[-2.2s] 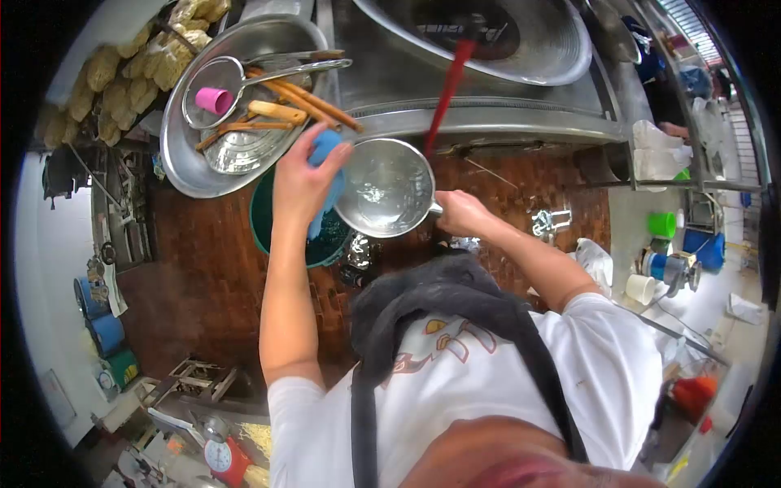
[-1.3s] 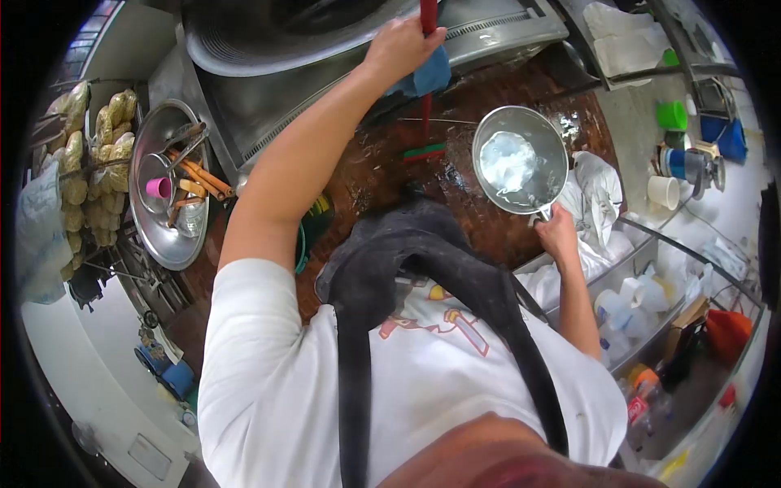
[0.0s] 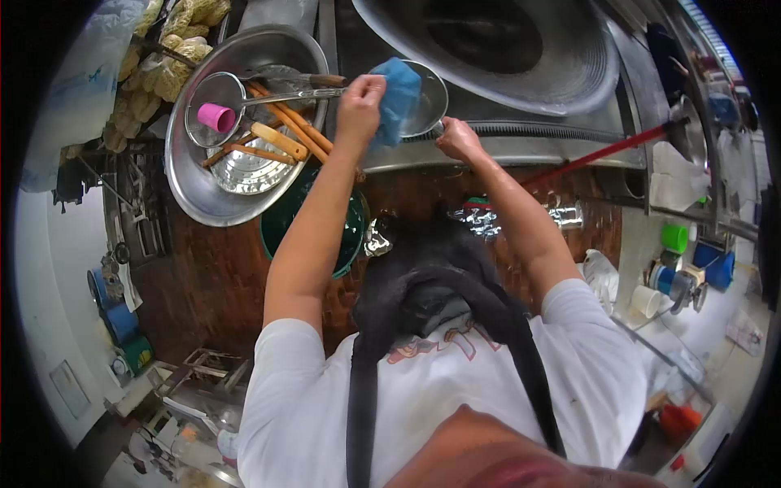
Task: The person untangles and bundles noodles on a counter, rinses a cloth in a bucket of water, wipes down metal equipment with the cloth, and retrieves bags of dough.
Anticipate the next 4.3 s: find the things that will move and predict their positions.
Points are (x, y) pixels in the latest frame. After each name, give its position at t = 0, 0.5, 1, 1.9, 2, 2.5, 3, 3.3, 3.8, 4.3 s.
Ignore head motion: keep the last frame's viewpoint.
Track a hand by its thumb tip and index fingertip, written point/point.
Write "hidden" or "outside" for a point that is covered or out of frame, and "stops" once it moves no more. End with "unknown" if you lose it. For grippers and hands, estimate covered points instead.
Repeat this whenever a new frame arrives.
blue cloth: (397, 100) (400, 112) (376, 96) (392, 108) (392, 96) (398, 81) (392, 104) (406, 121) (389, 68) (403, 127)
steel saucepan with long handle: (415, 100) (401, 90) stops
left hand: (381, 79)/(385, 82) (385, 103)/(373, 98) (387, 109)/(378, 113) (382, 90)/(379, 89) (387, 99)/(383, 98) (399, 65)/(398, 68) (381, 92)/(379, 93) (393, 100)/(386, 100) (367, 49)/(378, 46) (387, 107)/(381, 107)
right hand: (443, 138)/(441, 129) (424, 108)/(416, 85) (384, 104)/(388, 95) (400, 108)/(403, 91) (400, 116)/(400, 105) (399, 91)/(394, 70) (392, 92)/(392, 87) (389, 91)/(389, 82) (381, 50)/(375, 53) (382, 106)/(384, 104)

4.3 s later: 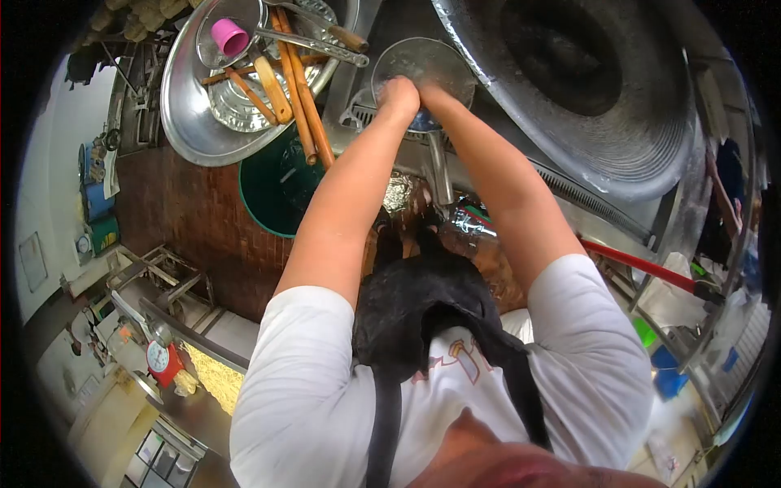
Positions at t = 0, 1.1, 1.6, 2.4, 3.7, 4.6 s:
blue cloth: (420, 118) (414, 111) (407, 53) (412, 32) (412, 41) (196, 230)
steel saucepan with long handle: (423, 83) (423, 83) (423, 83) (423, 83) (407, 87) (406, 83)
left hand: (408, 91)/(403, 88) (404, 80)/(392, 67) (414, 77)/(417, 60) outside (397, 26)/(374, 3) (192, 238)/(177, 237)
right hand: (408, 85)/(411, 83) (407, 86)/(412, 76) (401, 36)/(402, 16) (427, 55)/(426, 34) (438, 125)/(430, 96) (436, 153)/(420, 151)

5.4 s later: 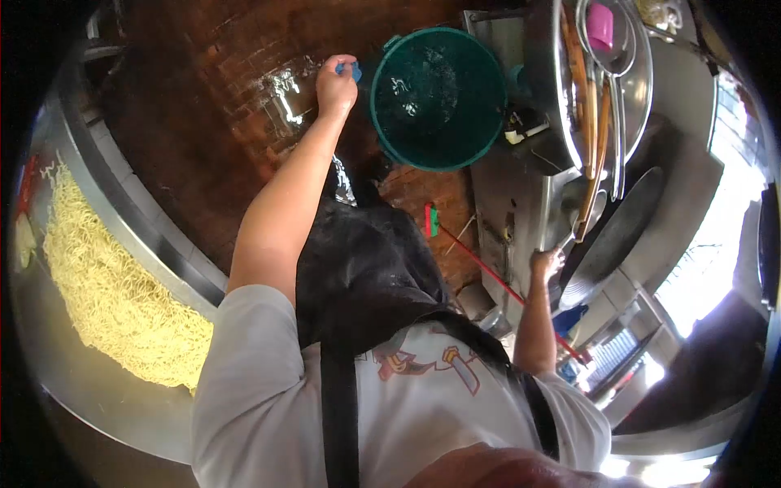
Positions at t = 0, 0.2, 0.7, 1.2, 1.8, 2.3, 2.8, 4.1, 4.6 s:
blue cloth: (350, 71) (356, 61) (354, 58) (359, 52) (348, 58) (297, 85) hidden hidden hidden
left hand: (350, 64)/(353, 62) (370, 59)/(351, 55) (384, 64)/(381, 54) (382, 61)/(379, 50) (391, 59)/(372, 54) (284, 76)/(284, 66) unknown
right hand: (544, 252)/(560, 247) (497, 210)/(502, 200) (474, 72)/(479, 65) (439, 105)/(440, 100) (403, 113)/(409, 105) (311, 100)/(294, 62) unknown

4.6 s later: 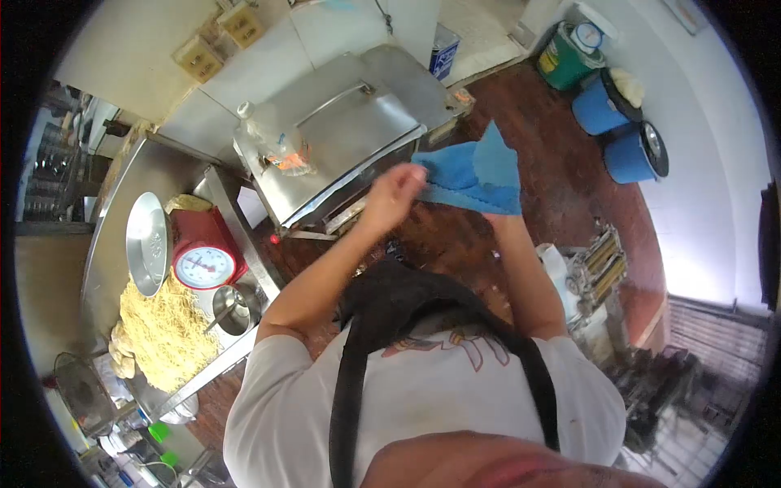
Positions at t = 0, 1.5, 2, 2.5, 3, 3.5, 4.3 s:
blue cloth: (473, 174) (388, 62) (396, 70) (417, 80) (419, 96) (401, 75) (409, 87)
left hand: (419, 175)/(423, 174) (321, 71)/(319, 80) (320, 71)/(318, 81) (321, 71)/(318, 82) (321, 73)/(318, 84) (324, 79)/(318, 89) (274, 121)/(260, 128)
right hand: (498, 156)/(485, 148) (386, 72)/(375, 59) (391, 77)/(383, 67) (419, 90)/(413, 75) (416, 118)/(413, 109) (401, 92)/(392, 88) (426, 97)/(413, 80)

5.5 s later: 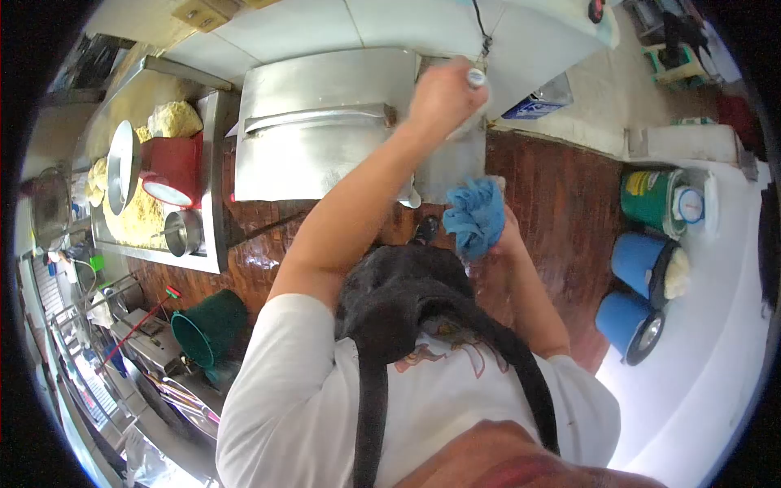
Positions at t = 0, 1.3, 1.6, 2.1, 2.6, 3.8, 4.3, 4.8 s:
blue cloth: (475, 216) (253, 88) (219, 102) (329, 80) (193, 122) (328, 88) (323, 76) (284, 87)
clear plastic bottle with orange label: (465, 104) (406, 94) stops
left hand: (485, 90)/(464, 71) (223, 229)/(224, 224) (215, 217)/(216, 213) (230, 231)/(233, 230) (198, 131)/(197, 121) (247, 169)/(234, 151) stops
right hand: (483, 200)/(470, 190) (224, 105)/(230, 92) (229, 73)/(236, 74) (321, 88)/(333, 85) (193, 128)/(195, 112) (308, 87)/(306, 72) (320, 90)/(314, 73) (289, 99)/(279, 83)

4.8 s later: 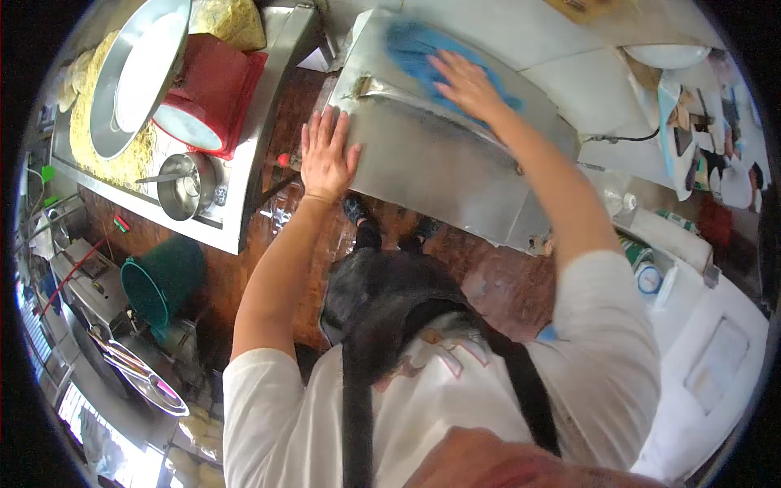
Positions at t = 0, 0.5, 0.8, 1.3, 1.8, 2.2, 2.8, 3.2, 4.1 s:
blue cloth: (439, 67) (407, 67) (483, 93) (507, 93) (536, 136) (483, 193) (337, 162) (314, 208) (431, 260)
left hand: (357, 143)/(344, 111) (357, 143)/(341, 113) (358, 143)/(342, 113) (358, 141)/(342, 113) (358, 142)/(345, 114) (357, 142)/(344, 113) (289, 161)/(288, 165) (291, 212)/(258, 184) (384, 237)/(391, 232)
right hand: (438, 85)/(434, 57) (392, 82)/(380, 73) (465, 112)/(464, 95) (499, 92)/(498, 70) (535, 155)/(540, 133) (459, 192)/(481, 168) (316, 187)/(301, 161) (347, 207)/(341, 175) (476, 254)/(454, 234)

